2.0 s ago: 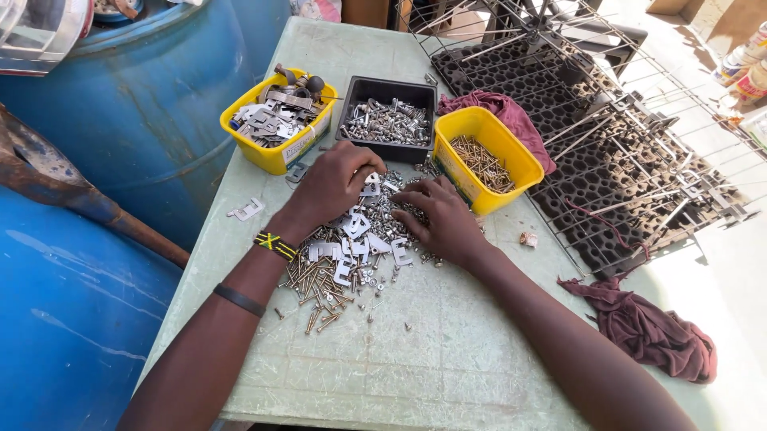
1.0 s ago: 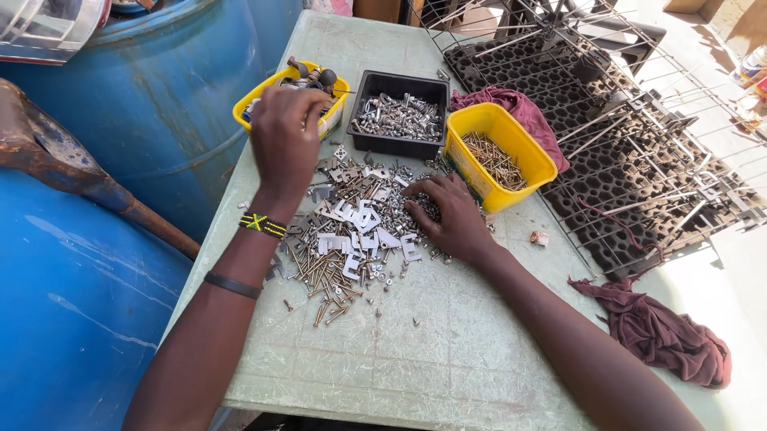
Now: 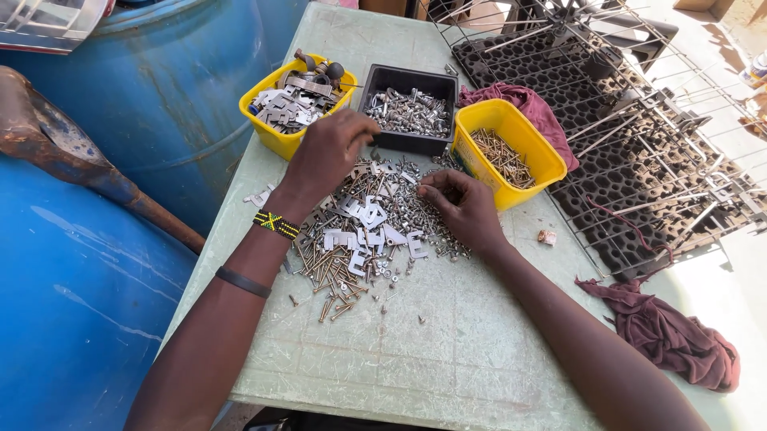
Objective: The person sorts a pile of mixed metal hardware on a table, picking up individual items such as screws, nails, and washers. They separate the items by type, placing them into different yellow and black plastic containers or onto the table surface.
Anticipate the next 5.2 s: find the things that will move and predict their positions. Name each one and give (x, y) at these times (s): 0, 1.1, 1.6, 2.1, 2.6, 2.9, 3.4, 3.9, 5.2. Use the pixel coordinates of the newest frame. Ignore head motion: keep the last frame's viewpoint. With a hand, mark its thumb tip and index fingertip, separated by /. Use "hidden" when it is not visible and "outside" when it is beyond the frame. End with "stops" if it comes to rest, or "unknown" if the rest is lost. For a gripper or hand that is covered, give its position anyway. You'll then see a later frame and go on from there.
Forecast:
left hand: (369, 134)/(377, 130) (423, 200)/(421, 195) (410, 163)/(414, 160) (390, 144)/(388, 140) (390, 143)/(380, 135) (388, 140)/(372, 128) (392, 203)/(394, 197) (397, 181)/(398, 173) (404, 197)/(390, 190)
right hand: (419, 190)/(416, 185) (417, 115)/(421, 110) (418, 170)/(408, 155) (413, 123)/(414, 111) (392, 157)/(385, 138) (393, 144)/(389, 138) (409, 161)/(402, 155) (406, 193)/(400, 186) (422, 197)/(412, 188)

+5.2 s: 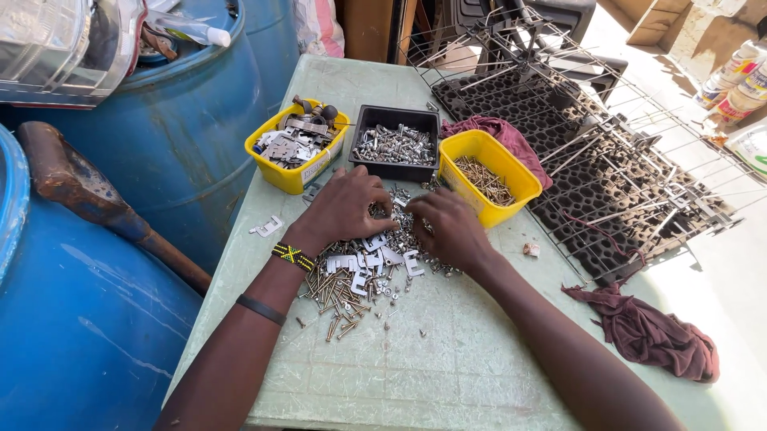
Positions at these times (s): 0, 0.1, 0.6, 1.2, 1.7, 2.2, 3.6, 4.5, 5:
left hand: (399, 219)/(386, 214) (397, 217)/(387, 215) (402, 219)/(401, 207) (319, 146)/(319, 136) (369, 162)/(356, 151) (372, 170)/(370, 171) (395, 219)/(388, 217) (323, 147)/(333, 133) (404, 194)/(408, 197)
right hand: (415, 218)/(406, 211) (408, 223)/(401, 216) (409, 207)/(402, 199) (409, 205)/(407, 203) (414, 206)/(409, 200) (411, 205)/(408, 200) (405, 219)/(402, 214) (406, 216)/(402, 211) (240, 320)/(216, 291)

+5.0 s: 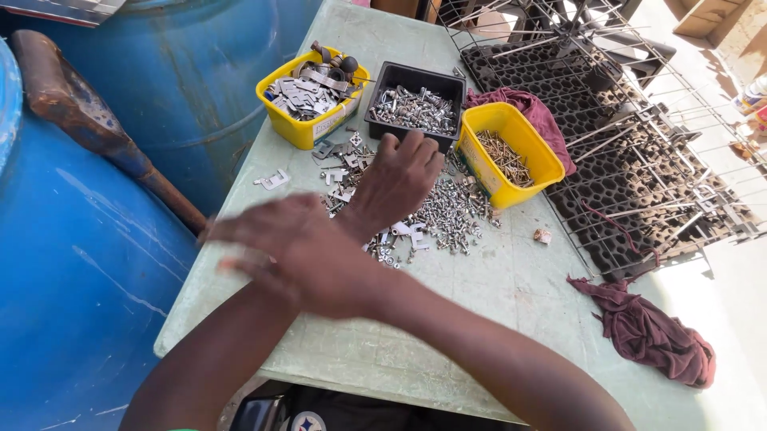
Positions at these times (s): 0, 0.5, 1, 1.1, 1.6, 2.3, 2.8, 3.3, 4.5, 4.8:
short silver bolt: hidden hidden (416, 180) (413, 170) (433, 108) hidden hidden hidden hidden hidden
short silver bolt: hidden hidden hidden hidden hidden hidden hidden hidden (413, 144) (444, 105)
left hand: (422, 163)/(426, 167) (403, 162)/(406, 165) (419, 188)/(419, 173) (414, 176)/(416, 168) (423, 180)/(421, 165) (411, 157)/(411, 155) (407, 141)/(409, 127) (417, 179)/(410, 174) (408, 135)/(406, 139) (423, 164)/(420, 159)
right hand: (241, 270)/(218, 238) (420, 218)/(420, 179) (425, 186)/(420, 178) (427, 178)/(419, 168) (430, 111)/(432, 103) (421, 133)/(414, 120) (414, 149)/(412, 142) (434, 158)/(424, 154) (417, 155)/(416, 143) (445, 108)/(442, 92)

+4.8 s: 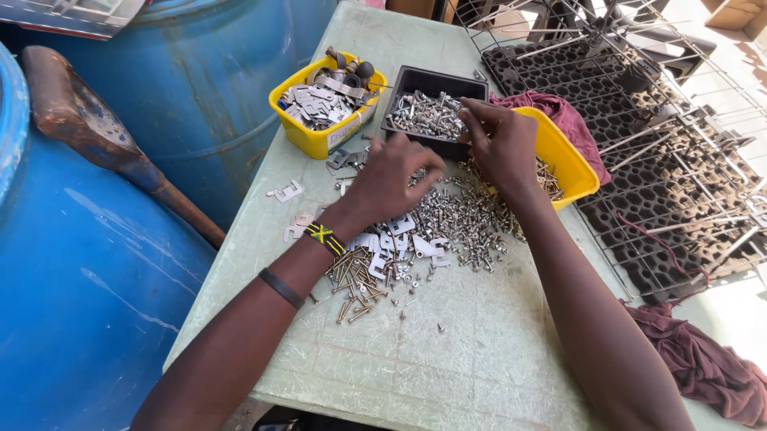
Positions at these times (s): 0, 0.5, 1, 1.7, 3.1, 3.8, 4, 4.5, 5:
left hand: (440, 174)/(437, 168) (416, 160)/(415, 161) (405, 160)/(403, 159) (397, 175)/(397, 176) (419, 191)/(396, 181) (425, 156)/(424, 157) (414, 183)/(408, 178) (406, 195)/(404, 196) (414, 173)/(414, 168)
right hand: (464, 114)/(462, 98) (455, 140)/(442, 132) (427, 185)/(423, 171) (463, 145)/(458, 136) (499, 136)/(494, 119) (459, 151)/(456, 141) (524, 116)/(522, 104) (451, 170)/(440, 166) (423, 181)/(418, 171)

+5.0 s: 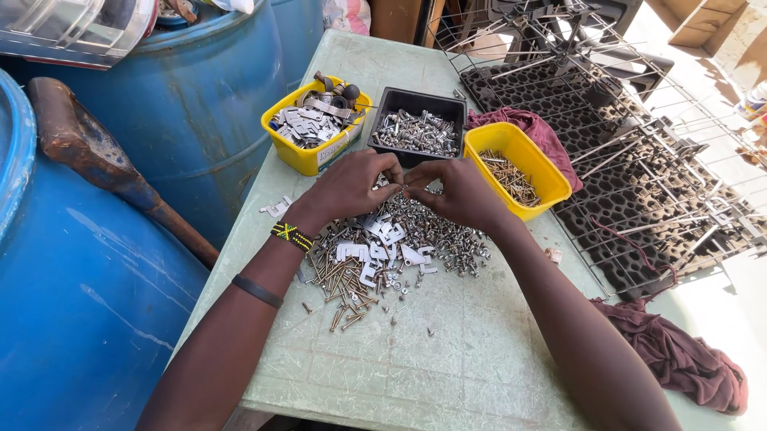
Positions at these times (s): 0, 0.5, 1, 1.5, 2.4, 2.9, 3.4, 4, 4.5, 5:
thin metal screw: (404, 186) (436, 126) (492, 88) (441, 58) (415, 157) hidden hidden hidden hidden hidden
left hand: (399, 187)/(399, 183) (400, 190)/(406, 177) (407, 180)/(412, 169) (404, 190)/(411, 182) (412, 161)/(412, 150) (344, 133)/(355, 120) (422, 210)/(411, 204) (419, 197)/(412, 197) (420, 189)/(415, 186) (407, 163)/(410, 170)
right hand: (407, 194)/(402, 185) (441, 137)/(435, 130) (497, 96)/(501, 83) (434, 75)/(441, 61) (415, 168)/(413, 161) (423, 202)/(411, 180) (426, 224)/(424, 207) (439, 150)/(439, 140) (444, 158)/(436, 149) (421, 172)/(415, 164)

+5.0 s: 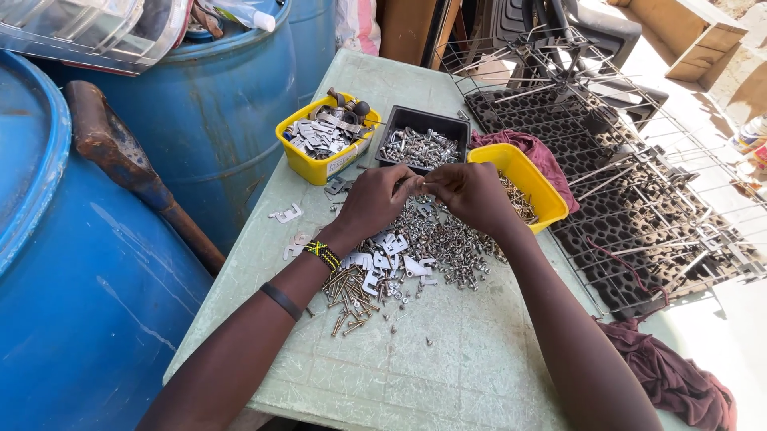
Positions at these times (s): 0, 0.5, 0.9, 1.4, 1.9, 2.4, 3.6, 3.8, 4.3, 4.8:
left hand: (415, 178)/(417, 185) (419, 207)/(423, 206) (419, 210)/(422, 205) (357, 138)/(360, 131) (415, 199)/(416, 195) (429, 227)/(422, 219) (425, 203)/(426, 194) (421, 186)/(419, 175) (420, 194)/(429, 187) (428, 222)/(424, 218)
right hand: (428, 187)/(422, 180) (444, 176)/(439, 166) (433, 213)/(433, 213) (432, 223)/(421, 209) (434, 229)/(429, 222) (436, 249)/(427, 228) (452, 175)/(438, 153) (436, 202)/(419, 190) (453, 163)/(448, 148) (444, 213)/(437, 211)

